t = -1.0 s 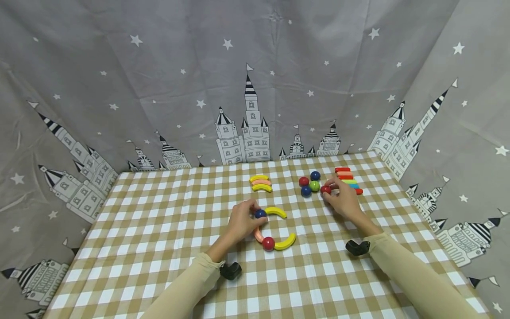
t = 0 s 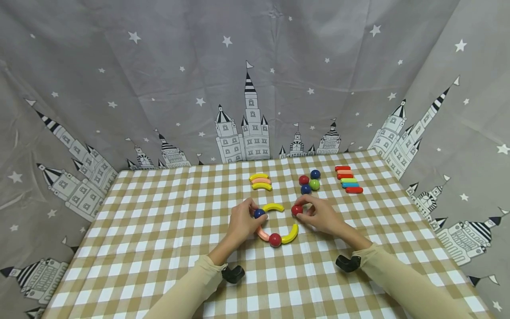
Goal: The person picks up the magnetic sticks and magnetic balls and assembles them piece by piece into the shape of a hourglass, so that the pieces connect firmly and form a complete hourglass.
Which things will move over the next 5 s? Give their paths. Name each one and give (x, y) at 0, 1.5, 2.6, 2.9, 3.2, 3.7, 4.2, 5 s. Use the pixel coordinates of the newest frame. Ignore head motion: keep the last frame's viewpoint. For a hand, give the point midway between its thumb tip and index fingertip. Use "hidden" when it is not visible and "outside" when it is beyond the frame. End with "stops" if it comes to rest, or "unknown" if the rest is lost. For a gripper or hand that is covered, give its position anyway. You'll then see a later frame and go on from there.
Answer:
red magnetic ball: (297, 210) (294, 211) (287, 211) (287, 211) (287, 210) (285, 209) stops
left hand: (253, 213) (268, 205) (268, 205) (267, 205) (267, 204) (265, 204) (261, 203) (274, 208)
right hand: (286, 210) (282, 211) (276, 210) (276, 209) (280, 207) (283, 222) stops

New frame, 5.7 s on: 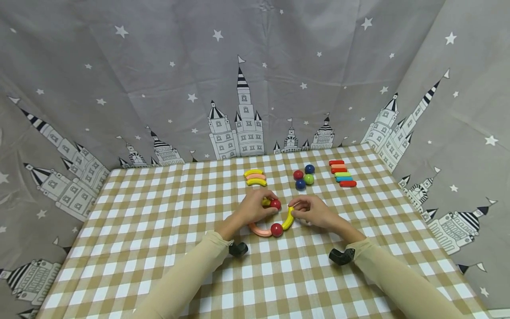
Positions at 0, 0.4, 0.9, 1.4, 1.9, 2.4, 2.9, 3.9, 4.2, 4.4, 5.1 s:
red magnetic ball: (276, 205) (274, 205) (273, 203) (273, 204) (273, 204) (273, 203) (272, 202) (263, 204) stops
red magnetic ball: (277, 229) (284, 228) (286, 228) (295, 228) (296, 225) (296, 221) (295, 220) (292, 208) (288, 201) stops
dark blue magnetic ball: hidden (254, 226) (256, 227) (264, 231) (266, 232) (268, 231) (267, 230) (274, 231) (280, 227) stops
yellow curved magnetic stick: (265, 202) (266, 205) (264, 204) (261, 218) (262, 219) (262, 218) (262, 217) (263, 222) stops
yellow curved magnetic stick: (289, 220) (292, 215) (292, 214) (293, 211) (289, 209) (288, 207) (285, 205) (278, 201) (274, 197) stops
pink curved magnetic stick: (261, 232) (269, 235) (270, 235) (281, 238) (283, 238) (284, 235) (284, 233) (289, 225) (291, 217) stops
left hand: (268, 205) (267, 206) (266, 202) (265, 204) (267, 205) (265, 204) (265, 202) (255, 204) stops
right hand: (280, 209) (282, 202) (281, 206) (278, 205) (274, 204) (273, 202) (279, 207) (280, 208) (277, 201) (276, 197) (282, 194)

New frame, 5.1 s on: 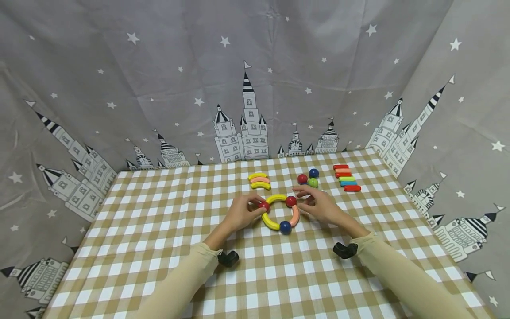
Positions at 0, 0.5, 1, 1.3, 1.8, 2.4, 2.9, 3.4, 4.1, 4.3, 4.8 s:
red straight magnetic stick: (352, 189) (352, 188) (352, 188) (352, 189) (349, 191) (346, 194) (333, 192) (315, 190) (298, 191) stops
right hand: (287, 197) (321, 187) (339, 187) (337, 188) (335, 191) (333, 192) (321, 191) (304, 188) (288, 190) stops

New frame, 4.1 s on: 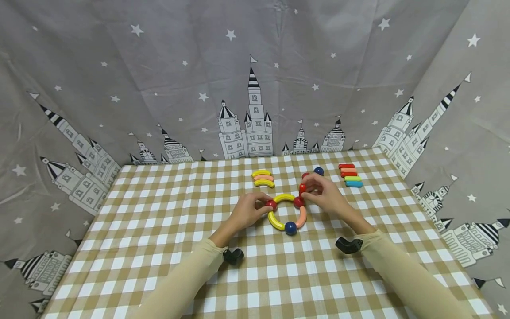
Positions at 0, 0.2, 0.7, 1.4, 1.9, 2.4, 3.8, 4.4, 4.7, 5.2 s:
light blue straight magnetic stick: (354, 183) (354, 183) (354, 183) (354, 183) (354, 184) (354, 184) (347, 190) (344, 194) (337, 199) (316, 208)
right hand: (292, 190) (291, 191) (290, 192) (313, 185) (335, 181) (342, 180) (331, 188) (332, 192) (325, 196) (306, 206)

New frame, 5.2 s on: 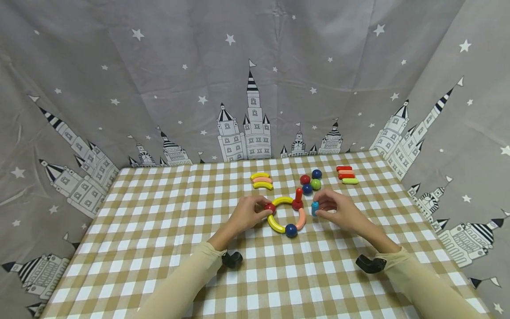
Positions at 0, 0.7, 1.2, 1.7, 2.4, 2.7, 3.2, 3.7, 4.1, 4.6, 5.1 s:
red magnetic ball: (271, 208) (271, 208) (271, 208) (271, 208) (271, 209) (270, 212) (281, 229) (282, 229) (284, 230) (300, 235) (301, 235)
red magnetic ball: (297, 205) (297, 205) (297, 205) (297, 205) (297, 204) (291, 199) (279, 202) (279, 202) (279, 203) (276, 215) (277, 214)
dark blue magnetic ball: (291, 230) (291, 230) (291, 230) (291, 230) (290, 231) (296, 224) (305, 213) (305, 213) (305, 213) (301, 207) (302, 207)
yellow curved magnetic stick: (275, 225) (275, 225) (275, 225) (275, 225) (275, 225) (280, 227) (298, 229) (299, 229) (301, 228) (283, 232) (283, 232)
yellow curved magnetic stick: (282, 200) (282, 200) (282, 200) (282, 200) (283, 200) (277, 200) (273, 214) (273, 216) (273, 218) (309, 222) (309, 221)
pink curved magnetic stick: (302, 219) hidden hidden hidden hidden (298, 204) (294, 203) (294, 203) (293, 203) (287, 205) (288, 205)
red straight magnetic stick: (299, 195) (299, 195) (299, 195) (299, 195) (298, 194) (291, 188) (278, 193) (278, 194) (277, 197) (275, 210) (276, 209)
light blue straight magnetic stick: (315, 208) (297, 217) (293, 220) (293, 220) (293, 221) (299, 215) (307, 205) (307, 205) (308, 204) (302, 197) (302, 196)
left hand: (263, 208) (263, 207) (263, 207) (263, 207) (264, 207) (262, 212) (269, 227) (265, 200) (271, 202) (269, 214) (269, 214)
right hand: (305, 207) (287, 215) (283, 219) (283, 219) (279, 226) (286, 220) (298, 210) (296, 212) (297, 211) (293, 204) (296, 202)

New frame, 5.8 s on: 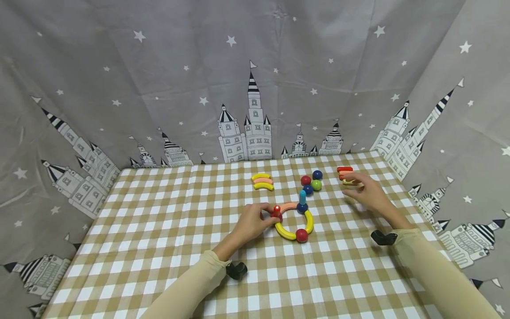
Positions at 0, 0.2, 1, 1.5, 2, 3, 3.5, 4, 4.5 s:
lime green straight magnetic stick: (351, 183) (351, 182) (349, 185) (348, 185) (345, 189) (324, 207) (312, 217) (304, 226) (304, 227)
right hand: (333, 184) (336, 183) (337, 185) (336, 185) (332, 188) (313, 207) (301, 218) (294, 225) (293, 226)

